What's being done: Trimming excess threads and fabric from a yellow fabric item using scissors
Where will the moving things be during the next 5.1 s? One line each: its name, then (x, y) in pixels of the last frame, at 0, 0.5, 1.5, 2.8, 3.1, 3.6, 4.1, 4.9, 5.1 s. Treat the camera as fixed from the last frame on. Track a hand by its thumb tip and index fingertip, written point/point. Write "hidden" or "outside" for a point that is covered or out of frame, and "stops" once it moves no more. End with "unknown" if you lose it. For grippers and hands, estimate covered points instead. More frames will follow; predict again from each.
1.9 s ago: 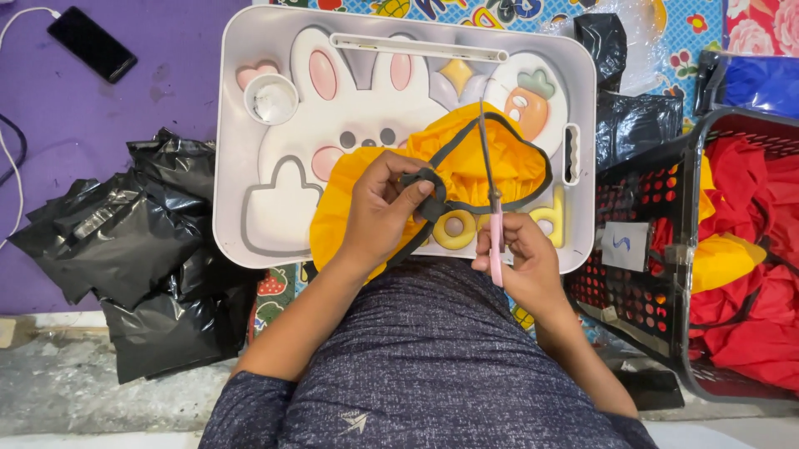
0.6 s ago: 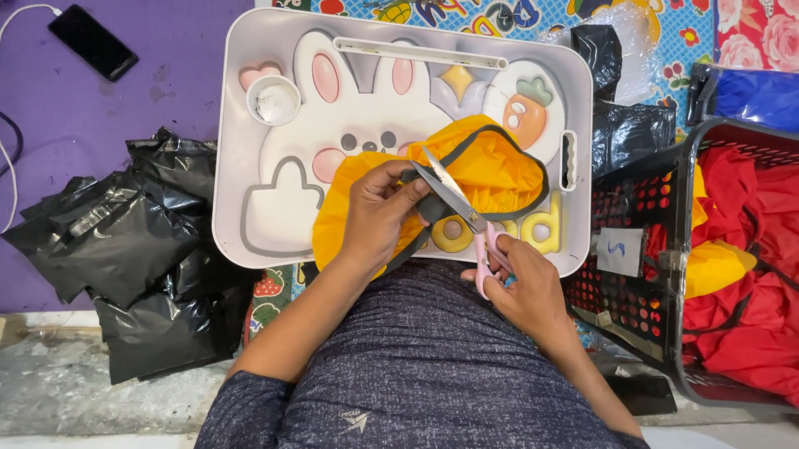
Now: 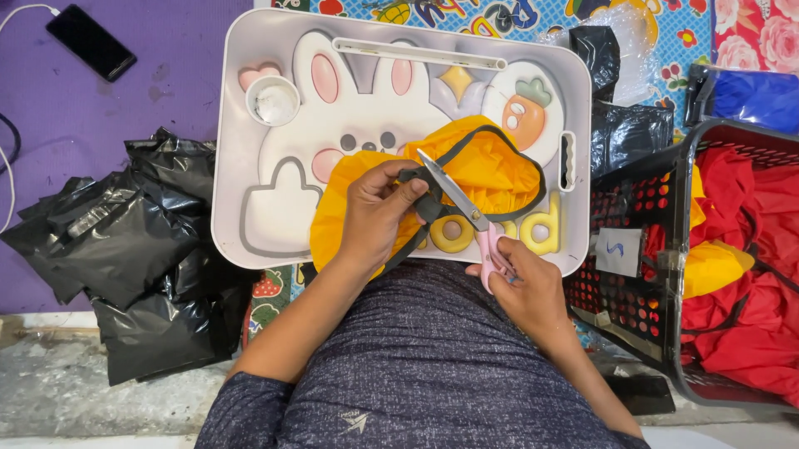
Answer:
yellow fabric cover with dark trim: (429, 175) (424, 171) (416, 171) (416, 172) (415, 172) (413, 172) (412, 172) (425, 170) (425, 169)
pink-handled scissors: (479, 221) (482, 225) (486, 222) (475, 227) (475, 223) (480, 221) (509, 219) (486, 166) (481, 157)
right hand: (484, 271)/(492, 249) (471, 283)/(497, 253) (496, 273)/(502, 251) (473, 279)/(491, 254) (478, 277)/(491, 253) (489, 274)/(497, 248) (483, 275)/(506, 248) (449, 228)/(475, 192) (449, 220)/(479, 188)

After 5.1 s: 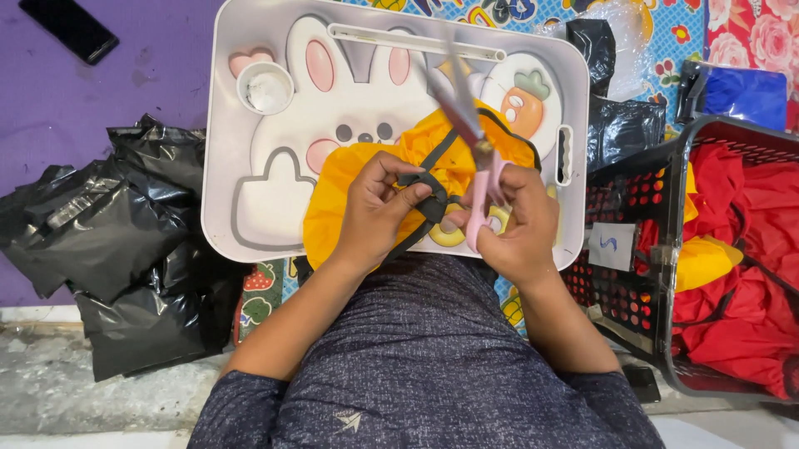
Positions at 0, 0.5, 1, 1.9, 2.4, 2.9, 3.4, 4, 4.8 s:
yellow fabric cover with dark trim: (424, 162) (421, 161) (417, 158) (419, 159) (417, 158) (412, 159) (406, 157) stops
pink-handled scissors: (483, 151) (523, 175) (484, 217) (475, 217) (497, 215) (483, 220) (484, 218) (484, 222) (497, 214)
left hand: (427, 185)/(420, 171) (421, 176)/(413, 166) (415, 172)/(404, 162) (417, 175)/(407, 166) (421, 176)/(413, 166) (425, 183)/(418, 173) (427, 186)/(422, 178) (425, 184)/(426, 172) (422, 179)/(422, 170)
right hand: (450, 215)/(481, 183) (476, 235)/(502, 194) (472, 263)/(497, 241) (481, 268)/(495, 243) (497, 268)/(504, 244) (493, 267)/(503, 240) (500, 263)/(503, 238) (491, 268)/(501, 245) (499, 266)/(505, 239)

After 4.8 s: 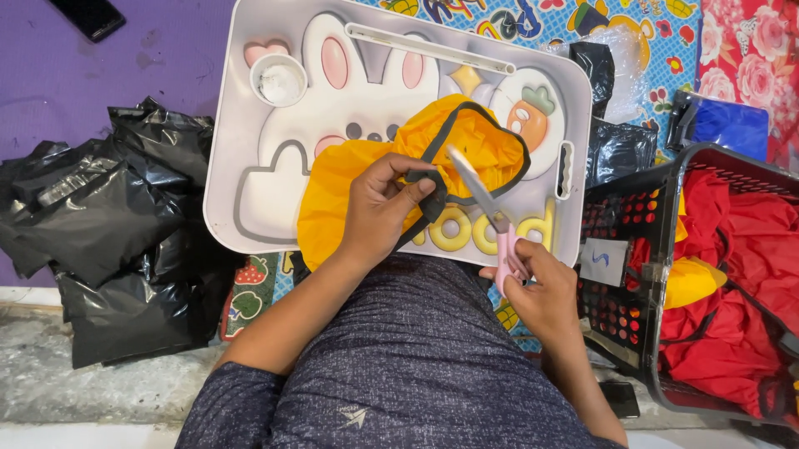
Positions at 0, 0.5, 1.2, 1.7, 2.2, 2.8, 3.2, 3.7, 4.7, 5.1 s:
yellow fabric cover with dark trim: (417, 155) (422, 155) (427, 155) (428, 156) (429, 157) (429, 154) (431, 149) (443, 145) (442, 148) (437, 149)
pink-handled scissors: (499, 221) (503, 223) (495, 225) (491, 232) (493, 234) (554, 211) (576, 193) (565, 200) (575, 193) (575, 193)
left hand: (431, 182)/(432, 173) (426, 172)/(423, 166) (424, 170)/(415, 165) (422, 167)/(414, 166) (422, 170)/(417, 168) (427, 172)/(427, 165) (441, 188)/(438, 168) (426, 169)/(445, 127) (425, 198)/(443, 170) (423, 199)/(439, 194)
right hand: (499, 272)/(506, 246) (479, 278)/(498, 249) (477, 277)/(496, 251) (500, 278)/(504, 253) (507, 285)/(508, 256) (520, 262)/(539, 244) (545, 238)/(562, 235) (558, 246)/(567, 242) (434, 191)/(454, 170) (436, 195)/(446, 174)

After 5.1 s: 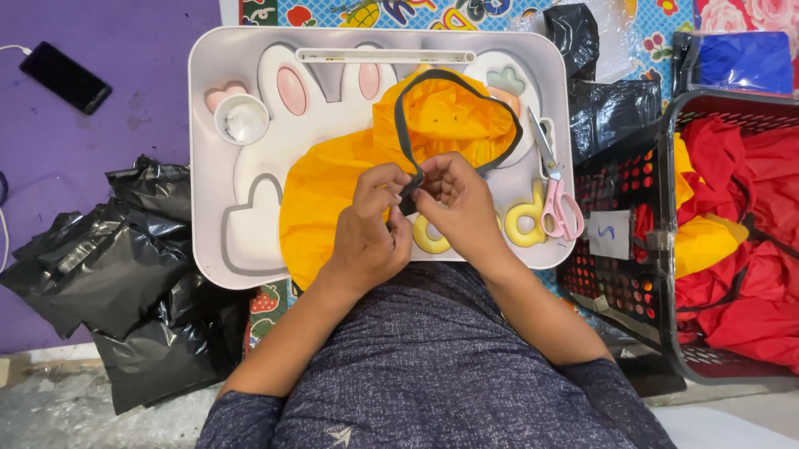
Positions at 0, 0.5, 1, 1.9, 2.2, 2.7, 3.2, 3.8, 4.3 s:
pink-handled scissors: (553, 173) (553, 173) (553, 173) (553, 173) (553, 173) (553, 173) (553, 173) (548, 171) (566, 188)
left hand: (391, 204)/(397, 199) (385, 178)/(397, 176) (383, 184)/(389, 198) (378, 177)/(390, 186) (393, 185)/(400, 185) (406, 190)/(406, 191) (398, 187)/(408, 194) (403, 189)/(413, 193) (404, 193)/(412, 196)
right hand: (414, 194)/(420, 171) (440, 175)/(440, 170) (458, 179)/(462, 177) (447, 179)/(451, 174) (449, 177)/(451, 171) (443, 176)/(443, 170) (442, 175)/(442, 169) (539, 219)/(556, 210) (571, 245)/(567, 232)

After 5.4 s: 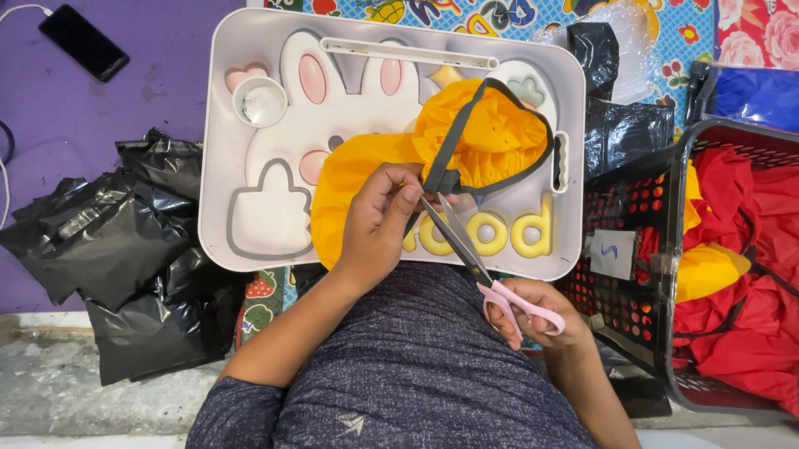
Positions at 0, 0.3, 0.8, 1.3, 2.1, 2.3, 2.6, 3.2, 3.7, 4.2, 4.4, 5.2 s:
pink-handled scissors: (481, 273) (481, 271) (475, 266) (560, 147) (513, 122) (512, 121) (517, 126) (517, 124) (527, 123) (494, 251) (488, 276) (473, 259)
left hand: (412, 185)/(423, 192) (417, 185)/(426, 195) (416, 188)/(426, 198) (427, 204)/(433, 210) (449, 206)/(454, 186) (449, 207)/(449, 187) (445, 192)/(448, 192) (424, 179)/(432, 189) (414, 181)/(428, 190) (403, 170)/(419, 177) (399, 168)/(418, 175) (396, 171)/(413, 181)
right hand: (541, 321)/(495, 313) (540, 316)/(497, 310) (534, 310)/(497, 310) (482, 222)/(510, 198) (462, 181)/(477, 174) (462, 179)/(477, 175) (456, 183)/(472, 180) (468, 173)/(478, 166) (469, 176)/(481, 170) (563, 316)/(498, 297) (567, 326)/(502, 321) (540, 293)/(497, 304)

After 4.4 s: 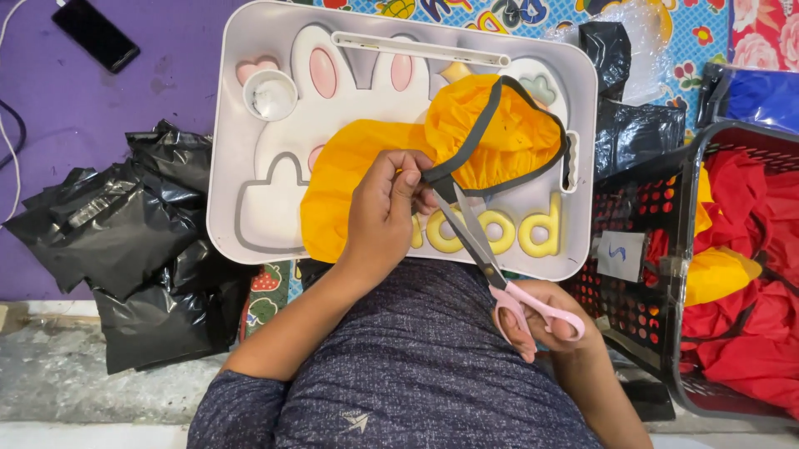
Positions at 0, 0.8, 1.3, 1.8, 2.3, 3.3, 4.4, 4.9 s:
pink-handled scissors: (494, 276) (479, 259) (518, 260) (547, 142) (537, 126) (524, 130) (522, 131) (547, 140)
left hand: (408, 165)/(426, 173) (405, 168)/(422, 179) (401, 167)/(417, 173) (416, 179)/(438, 179) (406, 173)/(418, 171) (437, 197)/(447, 210) (434, 189)/(441, 200) (381, 165)/(400, 156)
right hand: (573, 329)/(507, 322) (546, 294)/(502, 305) (570, 314)/(524, 307) (482, 203)/(502, 187) (481, 171)/(496, 166) (474, 180)/(489, 176) (458, 192)/(479, 182) (504, 184)/(509, 181)

